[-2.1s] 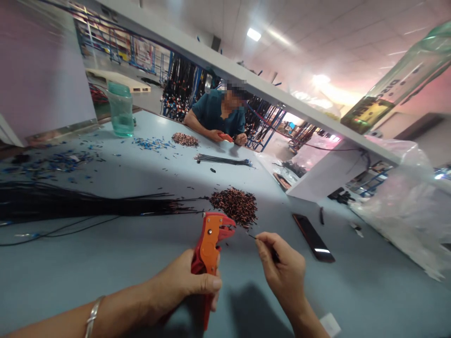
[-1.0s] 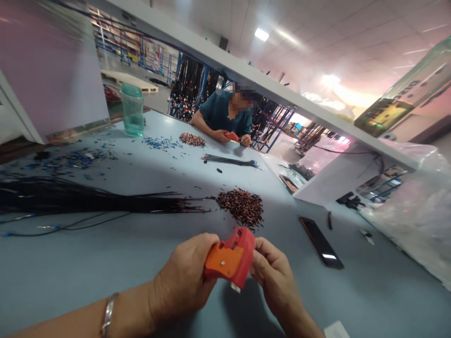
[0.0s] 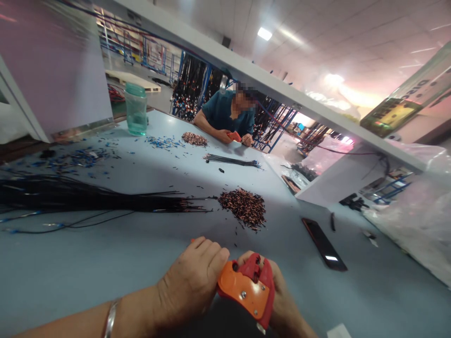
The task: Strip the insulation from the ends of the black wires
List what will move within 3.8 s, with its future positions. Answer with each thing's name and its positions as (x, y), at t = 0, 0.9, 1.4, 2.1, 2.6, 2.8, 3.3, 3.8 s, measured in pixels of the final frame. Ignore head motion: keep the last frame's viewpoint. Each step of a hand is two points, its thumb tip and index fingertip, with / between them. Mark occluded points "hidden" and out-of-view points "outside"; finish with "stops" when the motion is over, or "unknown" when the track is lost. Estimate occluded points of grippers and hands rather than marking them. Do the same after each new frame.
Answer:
red and orange wire stripper: (240, 288) (236, 298) (237, 298) (209, 229) (202, 224) (211, 235) (223, 259) (223, 259)
short black wire with blue terminal: hidden hidden hidden (250, 251) (237, 259) (260, 245) (262, 249) (263, 248)
left hand: (217, 270)/(231, 262) (223, 271)/(222, 284) (224, 272)/(221, 288) (227, 250)/(219, 250) (217, 236)/(213, 232) (224, 259)/(220, 249) (229, 305)/(228, 289) (231, 303)/(228, 289)
right hand: (235, 279)/(244, 281) (236, 285)/(250, 297) (232, 293)/(244, 296) (251, 248)/(248, 255) (242, 252)/(233, 260) (253, 244)/(248, 247) (261, 250)/(255, 251) (262, 247)/(254, 248)

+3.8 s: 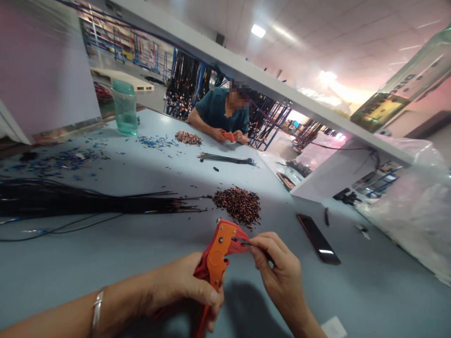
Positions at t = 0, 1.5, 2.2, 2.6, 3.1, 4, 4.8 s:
left hand: (222, 304)/(221, 290) (229, 298)/(216, 294) (233, 297)/(215, 295) (233, 296)/(215, 296) (232, 296)/(215, 293) (234, 297)/(213, 299) (236, 296)/(211, 290)

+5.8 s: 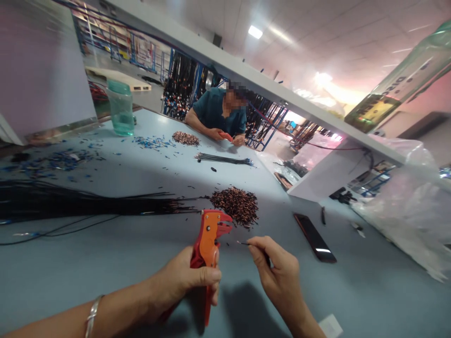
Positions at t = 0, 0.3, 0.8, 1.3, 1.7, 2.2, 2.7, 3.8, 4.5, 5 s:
red and orange wire stripper: (208, 248) (210, 251) (224, 280) (230, 293) (230, 291) (229, 295) (229, 303) (196, 231) (212, 258) (211, 256)
short black wire with blue terminal: (252, 245) (244, 250) hidden hidden hidden hidden hidden (239, 251) (248, 261) (243, 248)
left hand: (224, 277)/(215, 270) (227, 286)/(219, 279) (215, 275)/(221, 270) (209, 270)/(219, 270) (211, 271)/(218, 271) (213, 268)/(212, 282) (214, 272)/(210, 291) (210, 248)/(206, 252) (226, 301)/(219, 285) (223, 298)/(218, 283)
right hand: (253, 246)/(247, 247) (247, 248)/(239, 252) (235, 256)/(236, 261) (233, 278)/(237, 283) (228, 280)/(234, 289) (229, 282)/(238, 296) (227, 293)/(237, 298) (240, 249)/(236, 253) (246, 254)/(242, 251) (247, 269)/(246, 234)

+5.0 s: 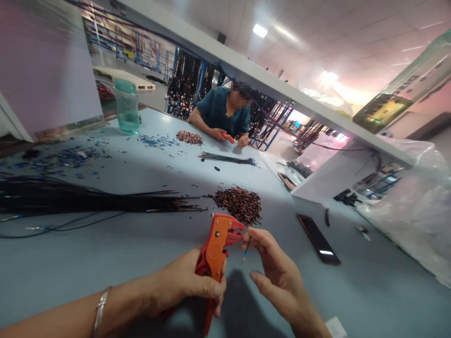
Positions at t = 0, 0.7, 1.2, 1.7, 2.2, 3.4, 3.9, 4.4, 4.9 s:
red and orange wire stripper: (215, 254) (216, 255) (219, 268) (218, 269) (218, 270) stops
short black wire with blue terminal: (247, 247) (272, 245) (274, 249) (269, 251) (268, 251) (272, 257) (273, 256) (273, 259) (273, 260)
left hand: (227, 296)/(221, 281) (227, 299)/(221, 281) (226, 325)/(219, 305) (226, 325)/(218, 298) (229, 327)/(220, 302) (224, 334)/(219, 303) (227, 333)/(219, 304) (226, 331)/(221, 305) (237, 324)/(216, 307)
right hand: (251, 268)/(250, 233) (264, 246)/(260, 244) (268, 253)/(263, 248) (262, 255)/(258, 251) (261, 254)/(256, 254) (259, 259)/(255, 255) (259, 256)/(255, 261) (259, 257)/(255, 265) (259, 258)/(255, 269)

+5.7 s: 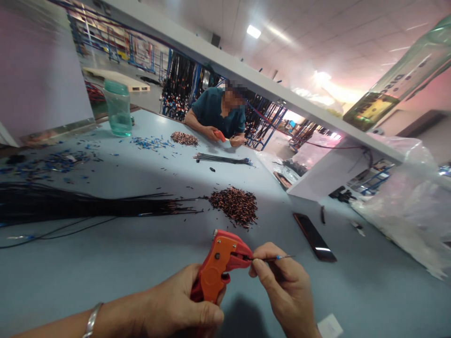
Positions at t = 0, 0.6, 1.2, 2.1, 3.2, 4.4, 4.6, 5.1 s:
red and orange wire stripper: (212, 277) (213, 276) (213, 274) (212, 273) (208, 256) (214, 266) (226, 293) (236, 296)
short black wire with blue terminal: (268, 259) (268, 258) (267, 257) (266, 262) (270, 249) (258, 265) (266, 266) hidden
left hand: (235, 320)/(209, 312) (236, 317)/(207, 309) (232, 320)/(207, 309) (238, 313)/(209, 309) (228, 291)/(213, 287) (215, 281)/(215, 278) (224, 299)/(220, 289) (212, 288)/(221, 274)
right hand: (257, 259)/(252, 273) (256, 257)/(251, 270) (256, 256)/(252, 271) (255, 259)/(252, 272) (259, 246)/(256, 256) (244, 263)/(242, 274) (239, 268)/(238, 279) (236, 273)/(242, 286)

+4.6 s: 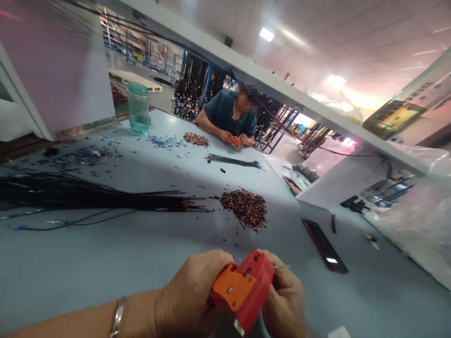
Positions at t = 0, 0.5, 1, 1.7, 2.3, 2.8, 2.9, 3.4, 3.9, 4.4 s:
red and orange wire stripper: (238, 289) (247, 294) (247, 296) (243, 294) (241, 296) (235, 272) (224, 253) (216, 245) (200, 222) (196, 221)
short black wire with blue terminal: (279, 268) hidden hidden hidden hidden (266, 285) (263, 276) (262, 267) hidden hidden
left hand: (236, 295)/(233, 285) (224, 284)/(232, 271) (222, 275)/(232, 268) (223, 272)/(224, 283) (231, 278)/(219, 297) (231, 277)/(220, 283) (228, 269)/(216, 274) (231, 278)/(227, 263) (218, 238)/(215, 231) (215, 233)/(211, 227)
right hand: (251, 267)/(250, 277) (249, 271)/(253, 285) (242, 276)/(251, 287) (237, 280)/(248, 295) (245, 287)/(248, 301) (247, 285)/(240, 294) (247, 274)/(244, 290) (252, 261)/(245, 268) outside (237, 260)/(230, 267)

